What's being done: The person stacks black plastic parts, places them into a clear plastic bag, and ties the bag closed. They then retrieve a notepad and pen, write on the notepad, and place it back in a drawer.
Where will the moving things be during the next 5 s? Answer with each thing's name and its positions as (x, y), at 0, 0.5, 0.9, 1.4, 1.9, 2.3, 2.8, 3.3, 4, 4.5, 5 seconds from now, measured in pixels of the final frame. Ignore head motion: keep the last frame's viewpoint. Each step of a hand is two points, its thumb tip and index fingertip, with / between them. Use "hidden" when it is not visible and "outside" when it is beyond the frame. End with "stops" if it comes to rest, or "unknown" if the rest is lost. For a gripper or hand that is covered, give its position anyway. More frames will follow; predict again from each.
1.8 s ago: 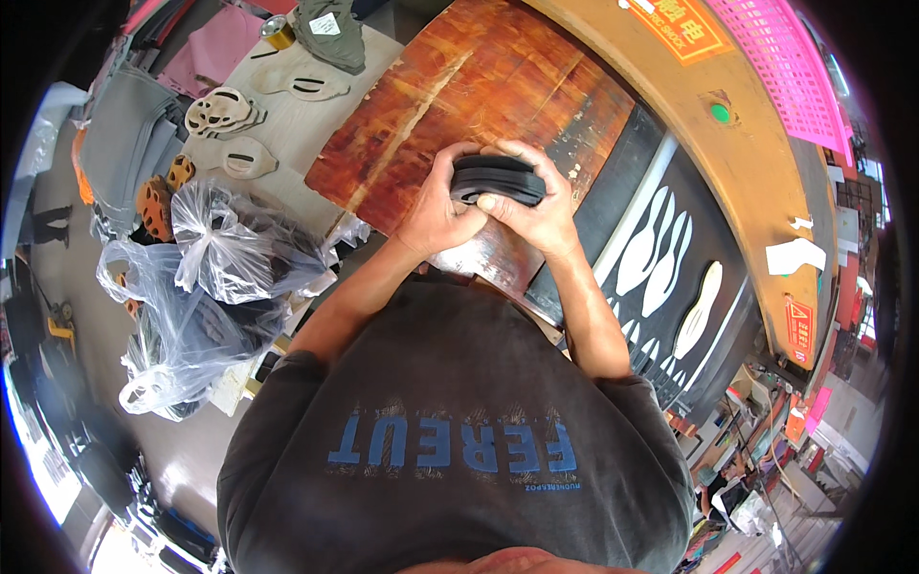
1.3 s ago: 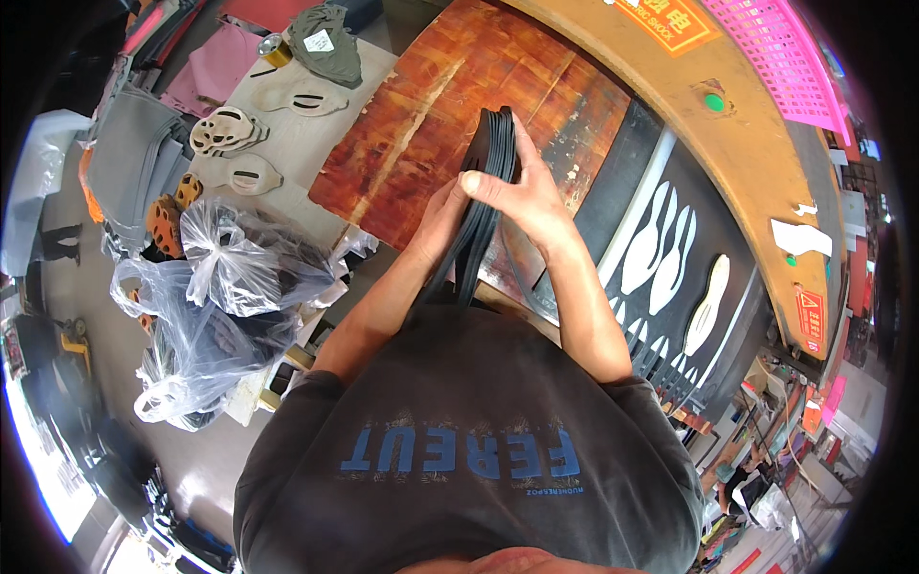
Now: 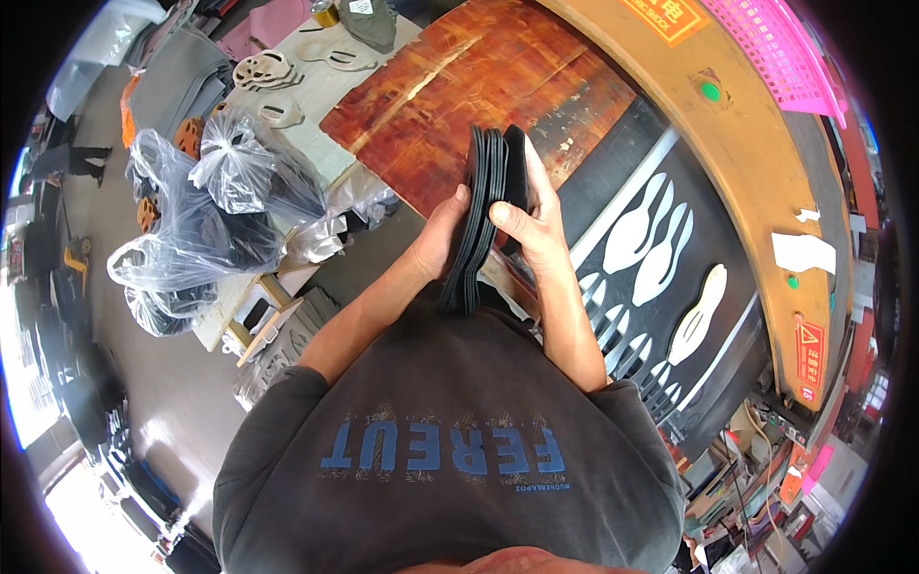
stack of black slotted plastic parts: (484, 201) (463, 212) (364, 186) (236, 185) (158, 205) (164, 164) (88, 189) (117, 217) (71, 226) (127, 297) (153, 252)
clear bluish plastic bag: (189, 232) (189, 232) (189, 232) (189, 232) (189, 232) (189, 232) (150, 227) (191, 240) (144, 290) stops
left hand: (452, 183)/(494, 203) (429, 191)/(478, 214) (371, 188)/(384, 175) (288, 237)/(282, 219) (209, 267)/(230, 217) (213, 266)/(208, 236) (141, 309)/(147, 284) (140, 180)/(131, 172) (143, 226)/(118, 214) (167, 310)/(155, 307) (175, 301)/(175, 316)
right hand: (492, 209)/(511, 135) (467, 223)/(484, 143) (359, 206)/(379, 157) (241, 210)/(257, 155) (183, 199)/(178, 175) (206, 165)/(184, 140) (106, 223)/(106, 195) (146, 265)/(152, 221) (106, 255)/(99, 219) (150, 256)/(109, 287) (145, 186)/(156, 244)

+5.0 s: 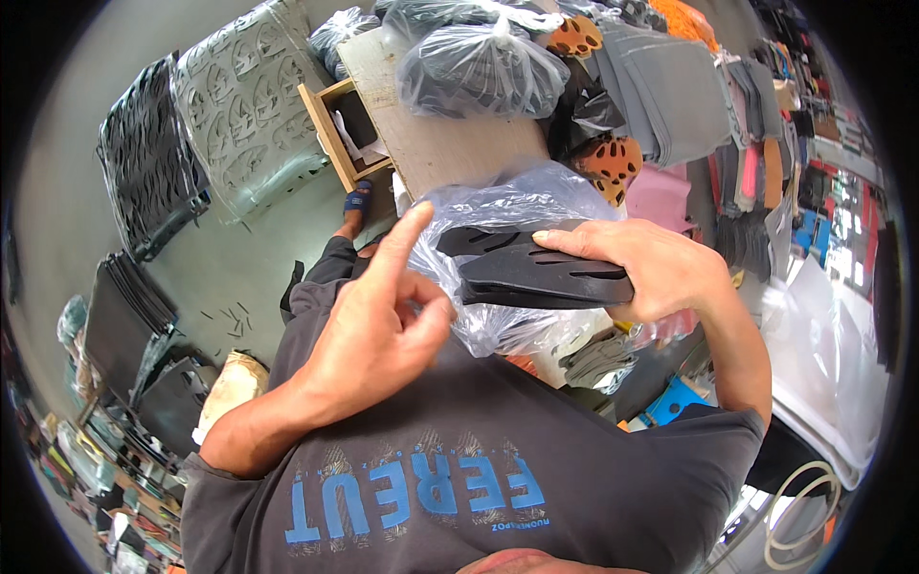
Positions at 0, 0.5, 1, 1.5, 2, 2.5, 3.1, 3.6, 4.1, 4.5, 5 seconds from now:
stack of black slotted plastic parts: (534, 268) (550, 213) (550, 214) (501, 264) (491, 256) (558, 251) (593, 208) (550, 207) hidden hidden hidden
clear bluish plastic bag: (510, 230) (510, 230) (486, 216) (533, 260) (503, 249) (540, 260) (506, 227) (546, 211) (561, 239) (579, 239) (574, 209)
left hand: (439, 313)/(415, 207) (482, 324)/(504, 239) (498, 311)/(523, 280) (394, 336)/(427, 325) (403, 336)/(440, 328) (401, 329)/(445, 331) (524, 247)/(573, 256) (513, 259)/(528, 242) (440, 187)/(494, 136) (537, 227)/(541, 236) (542, 276)/(550, 267)
right hand: (616, 309)/(542, 237) (587, 222)/(542, 178) (533, 225)/(481, 207) (522, 235)/(483, 226) (543, 240)/(505, 207) (613, 185)/(614, 177) (586, 187)/(590, 184) (669, 207)/(670, 197) (694, 236)/(691, 226) (665, 220)/(663, 199) (595, 271)/(600, 258)

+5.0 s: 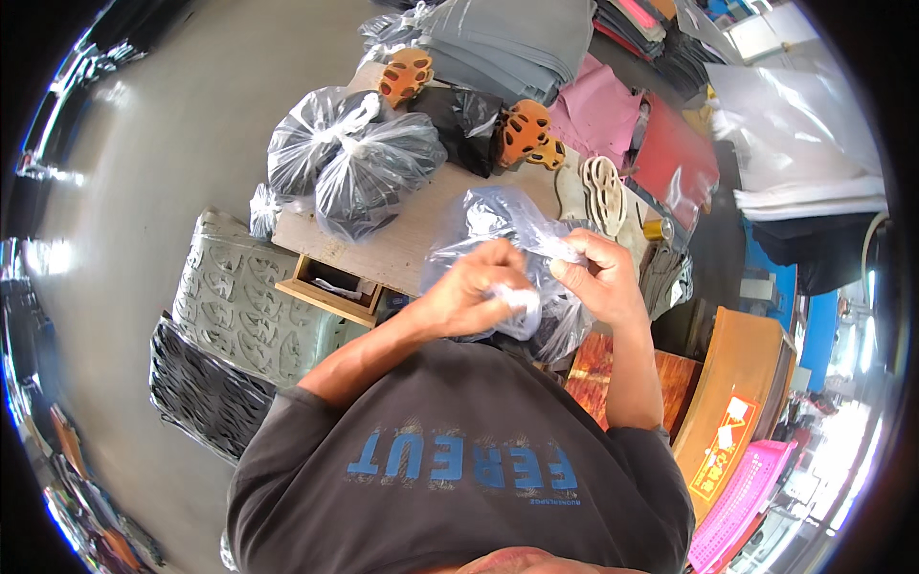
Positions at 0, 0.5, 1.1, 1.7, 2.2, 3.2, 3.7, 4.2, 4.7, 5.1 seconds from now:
clear bluish plastic bag: (495, 247) (490, 255) (470, 266) (474, 270) (479, 268) (491, 257) (478, 258) (479, 260) (491, 256) (480, 259)
left hand: (522, 302)/(525, 288) (428, 238)/(456, 206) (533, 265)/(519, 192) (494, 228)/(504, 209) (480, 256)/(507, 221) (492, 202)/(492, 212) (449, 213)/(444, 208) (461, 203)/(446, 200) (487, 216)/(504, 231) (505, 272)/(504, 267)
right hand: (557, 263)/(554, 248) (607, 237)/(605, 225) (514, 292)/(503, 282) (510, 264)/(497, 253) (507, 271)/(514, 253) (535, 252)/(538, 242) (535, 314)/(540, 295) (505, 332)/(499, 311) (523, 317)/(539, 280) (510, 270)/(531, 249)

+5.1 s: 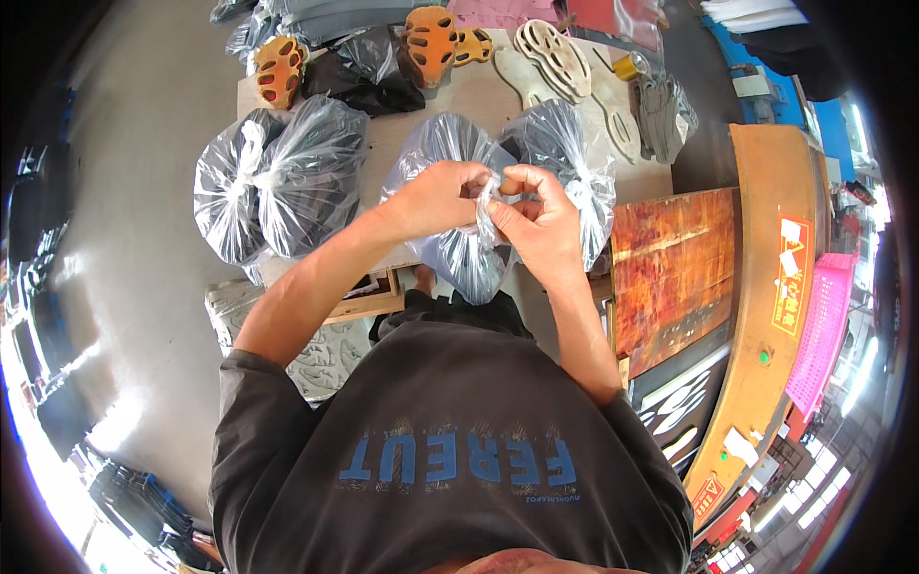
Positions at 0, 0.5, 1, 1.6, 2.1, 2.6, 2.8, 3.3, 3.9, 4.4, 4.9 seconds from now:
clear bluish plastic bag: (457, 208) (457, 204) (454, 203) (454, 204) (458, 214) (468, 207) (463, 207) (479, 242) (471, 207) (501, 191) (523, 192)
left hand: (491, 207)/(488, 200) (428, 172)/(424, 176) (420, 162)/(414, 176) (410, 162)/(396, 168) (471, 202)/(461, 201) (434, 215)/(458, 205) (424, 217)/(430, 209) (432, 278)/(426, 265) (437, 215)/(433, 234) (498, 189)/(482, 211) (538, 196)/(499, 205)
right hand: (493, 204)/(504, 167) (517, 238)/(513, 229) (525, 246)/(520, 244) (521, 263)/(520, 257) (491, 196)/(479, 189) (601, 204)/(601, 193) (593, 219)/(592, 211) (593, 236)/(591, 229) (580, 219)/(573, 212) (577, 219)/(569, 209) (608, 217)/(608, 182)

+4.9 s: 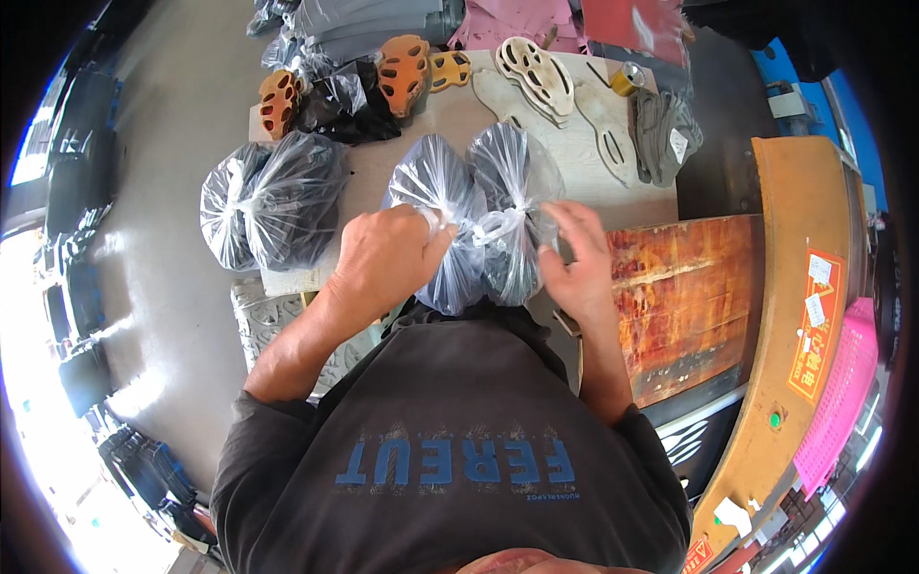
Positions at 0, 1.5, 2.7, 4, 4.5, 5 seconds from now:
clear bluish plastic bag: (438, 222) (426, 218) (432, 221) (442, 217) (436, 193) (441, 195)
tied clear bag of black parts: (514, 212) (505, 229) (511, 224) (509, 210) (502, 200) (511, 202)
left hand: (448, 227)/(418, 235) (508, 187)/(518, 183) (510, 171)/(507, 180) (466, 228)/(463, 225) (476, 232)/(458, 225) (463, 241)/(440, 233)
right hand: (550, 247)/(548, 208) (497, 170)/(508, 177) (517, 199)/(507, 189) (531, 219)/(535, 213) (521, 239)/(551, 225) (523, 236)/(547, 234)

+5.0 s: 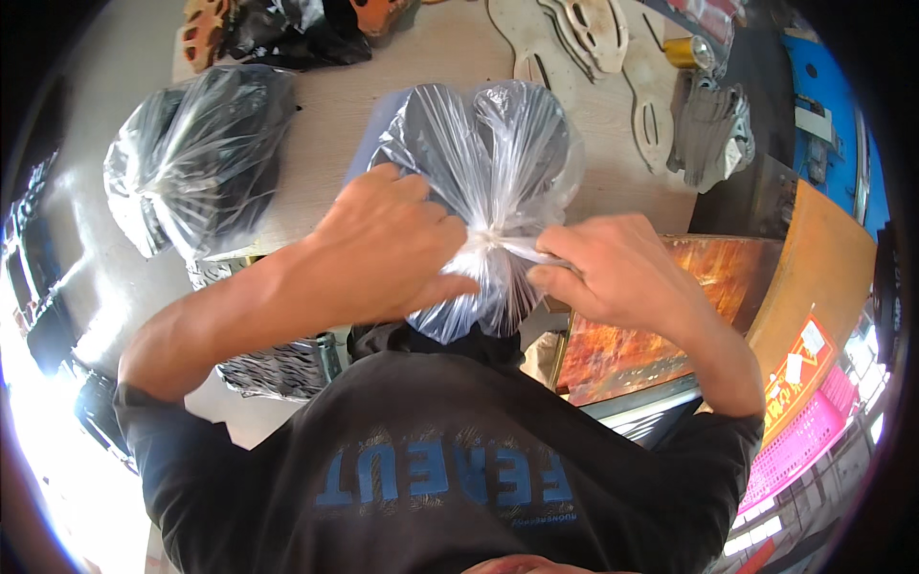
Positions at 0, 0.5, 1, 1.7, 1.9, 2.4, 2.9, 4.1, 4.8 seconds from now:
clear bluish plastic bag: (428, 187) (418, 177) (411, 248) (405, 226) (418, 236) (441, 266) (416, 236) (373, 246) hidden
tied clear bag of black parts: (524, 194) (520, 170) (518, 264) (506, 246) (503, 258) (522, 277) (509, 250) (470, 243) hidden
left hand: (454, 265)/(422, 256) (417, 263)/(388, 249) (501, 264)/(505, 232) (478, 195)/(472, 178) (480, 178)/(469, 203) (503, 225)/(484, 259) (476, 272)/(435, 266) (313, 282)/(336, 319) unknown
right hand: (542, 271)/(573, 270) (544, 268)/(583, 260) (520, 250)/(516, 230) (492, 153)/(470, 139) (492, 154)/(477, 146) (491, 217)/(470, 175) (474, 198)/(443, 192) (445, 196)/(403, 202) (596, 350)/(595, 334)

